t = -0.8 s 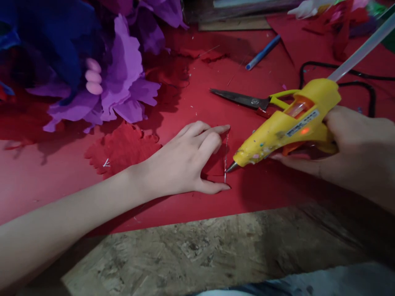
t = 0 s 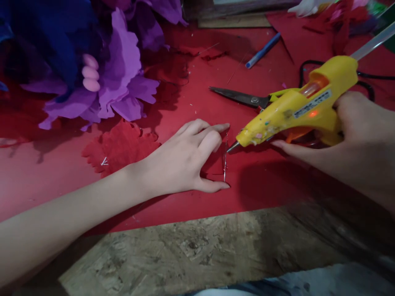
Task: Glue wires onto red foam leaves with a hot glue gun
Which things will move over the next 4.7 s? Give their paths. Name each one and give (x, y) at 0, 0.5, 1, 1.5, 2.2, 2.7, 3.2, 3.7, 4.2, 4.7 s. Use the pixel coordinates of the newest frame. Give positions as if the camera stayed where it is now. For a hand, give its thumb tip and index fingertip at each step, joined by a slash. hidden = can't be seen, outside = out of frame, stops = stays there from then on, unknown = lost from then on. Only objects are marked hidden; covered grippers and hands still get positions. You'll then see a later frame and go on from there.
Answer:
yellow hot glue gun: (302, 107) (302, 104) (300, 99) (304, 95) (294, 115) (298, 105) (294, 102) (294, 105) (291, 110) (293, 110)
right hand: (277, 144)/(306, 122) (279, 140)/(307, 119) (275, 137)/(308, 117) (276, 131)/(313, 114) (274, 144)/(308, 124) (275, 138)/(310, 121) (275, 138)/(304, 118) (283, 138)/(301, 109) (287, 138)/(300, 116) (276, 145)/(297, 113)

